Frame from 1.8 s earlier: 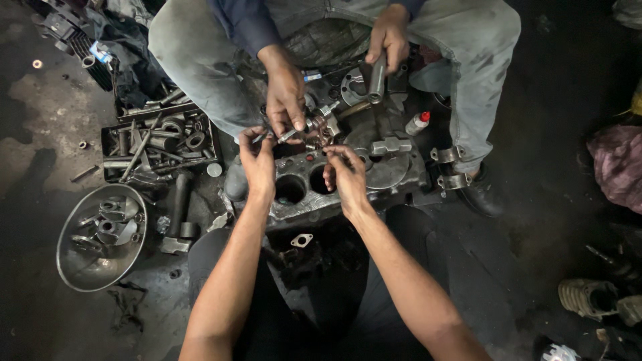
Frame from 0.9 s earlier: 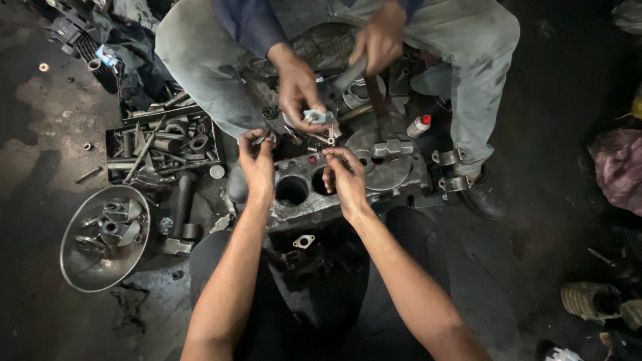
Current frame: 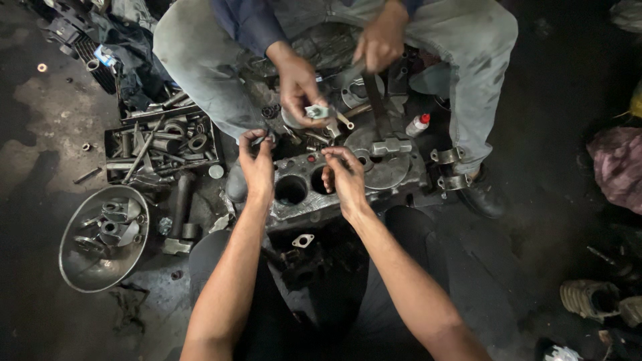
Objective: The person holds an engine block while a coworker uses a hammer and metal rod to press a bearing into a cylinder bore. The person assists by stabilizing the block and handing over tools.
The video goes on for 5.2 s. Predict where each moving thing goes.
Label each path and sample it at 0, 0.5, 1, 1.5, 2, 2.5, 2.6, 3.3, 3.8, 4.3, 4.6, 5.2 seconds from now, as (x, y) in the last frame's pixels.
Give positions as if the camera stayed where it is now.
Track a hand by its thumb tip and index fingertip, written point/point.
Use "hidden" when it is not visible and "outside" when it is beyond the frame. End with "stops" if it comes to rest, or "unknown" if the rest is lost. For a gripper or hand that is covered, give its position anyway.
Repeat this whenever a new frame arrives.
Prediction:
small crankshaft with connecting rod: (317, 112) (317, 112) (317, 112) (317, 112) (317, 112) (317, 112) (317, 112) (307, 162) (308, 163) (316, 158) (315, 161) (312, 155)
short steel pin: (260, 140) (259, 140) (260, 140) (260, 139) (259, 140) (249, 139) (245, 137) (257, 143) (265, 148) hidden hidden hidden
left hand: (267, 139)/(262, 133) (267, 138)/(262, 133) (267, 139)/(263, 133) (266, 140)/(263, 133) (265, 139)/(262, 132) (255, 138)/(251, 132) (247, 131)/(247, 129) (296, 172)/(292, 157) (304, 162)/(301, 147) (307, 162)/(309, 142) (304, 166)/(307, 151) (302, 163)/(304, 148)
right hand: (328, 156)/(323, 152) (327, 158)/(321, 154) (327, 157)/(321, 154) (327, 157)/(321, 154) (327, 158)/(321, 155) (336, 153)/(331, 150) (336, 154)/(333, 151) (316, 167)/(309, 165) (318, 169)/(314, 165) (323, 165)/(316, 163) (321, 166)/(310, 166) (325, 157)/(321, 159)

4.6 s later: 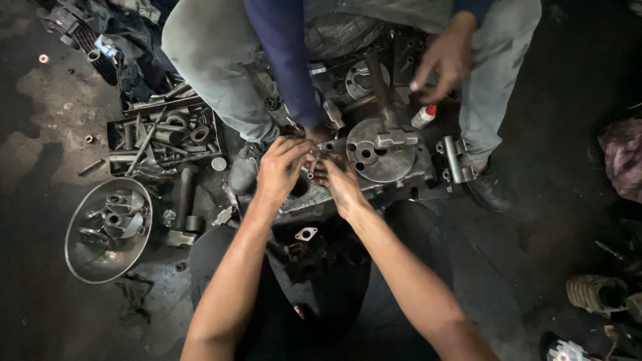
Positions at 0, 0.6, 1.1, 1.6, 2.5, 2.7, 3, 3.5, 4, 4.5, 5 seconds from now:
small crankshaft with connecting rod: (317, 156) (314, 150) (317, 152) (312, 153) (311, 151) (310, 152) (314, 157) (306, 153) (295, 155) (287, 146) (279, 136)
left hand: (307, 159)/(309, 143) (304, 156)/(306, 139) (311, 156)/(314, 140) (311, 158)/(312, 142) (304, 159)/(309, 144) (302, 160)/(309, 144) (303, 160)/(311, 145) (300, 159)/(306, 145) (300, 158)/(305, 145) (268, 139)/(269, 134) (249, 128)/(254, 117)
right hand: (324, 158)/(313, 158) (328, 149)/(324, 151) (324, 152)/(319, 161) (322, 152)/(317, 164) (322, 154)/(314, 159) (322, 154)/(315, 163) (321, 157)/(313, 162) (323, 153)/(312, 160) (322, 152)/(313, 159) (360, 142)/(348, 155) (358, 144)/(347, 156)

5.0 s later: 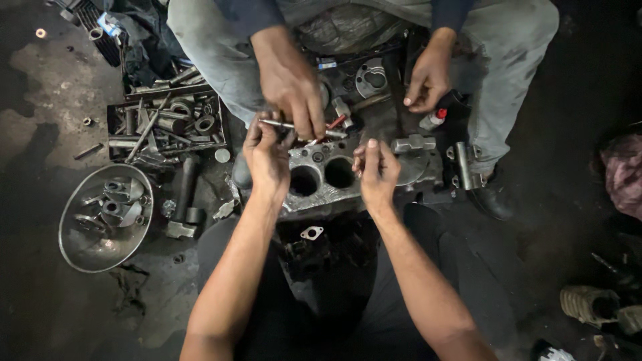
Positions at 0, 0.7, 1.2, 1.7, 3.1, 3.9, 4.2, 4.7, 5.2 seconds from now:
small crankshaft with connecting rod: (319, 132) (319, 132) (319, 132) (319, 132) (319, 132) (322, 147) stops
short steel pin: (278, 123) hidden hidden (218, 122) (200, 112) hidden hidden hidden (281, 111)
left hand: (262, 120)/(268, 109) (319, 166)/(310, 144) (313, 156)/(310, 142) (207, 123)/(212, 112) (204, 111)/(201, 105) (308, 149)/(294, 125) (313, 150)/(301, 122) (323, 137)/(310, 108) (325, 128)/(313, 106)
right hand: (372, 143)/(359, 154) (356, 145)/(346, 159) (354, 148)/(345, 160) (351, 144)/(342, 157) (309, 207)/(307, 205) (335, 144)/(332, 140) (333, 142)/(327, 140) (329, 141)/(323, 141) (332, 135)/(325, 138)

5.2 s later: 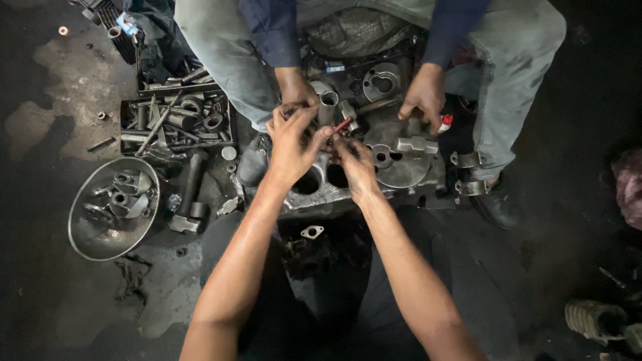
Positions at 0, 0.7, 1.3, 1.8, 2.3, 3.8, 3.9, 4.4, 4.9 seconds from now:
small crankshaft with connecting rod: (328, 146) (330, 144) (333, 143) (335, 144) (333, 146) (320, 147) (320, 145) (321, 138) (320, 134)
left hand: (330, 130)/(319, 108) (332, 131)/(319, 110) (332, 132)/(321, 111) (334, 132)/(321, 111) (333, 132)/(318, 113) (270, 118)/(260, 113) (287, 124)/(298, 126) (327, 152)/(319, 132) (326, 151)/(319, 135)

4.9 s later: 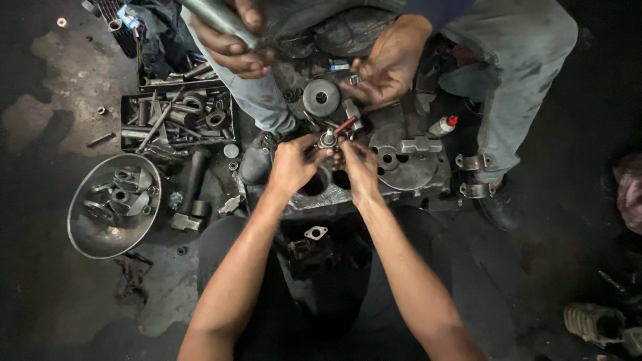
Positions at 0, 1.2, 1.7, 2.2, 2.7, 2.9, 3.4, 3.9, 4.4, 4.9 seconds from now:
right hand: (342, 140)/(338, 145) (328, 151)/(329, 132) (336, 154)/(340, 140) (337, 153)/(340, 147) stops

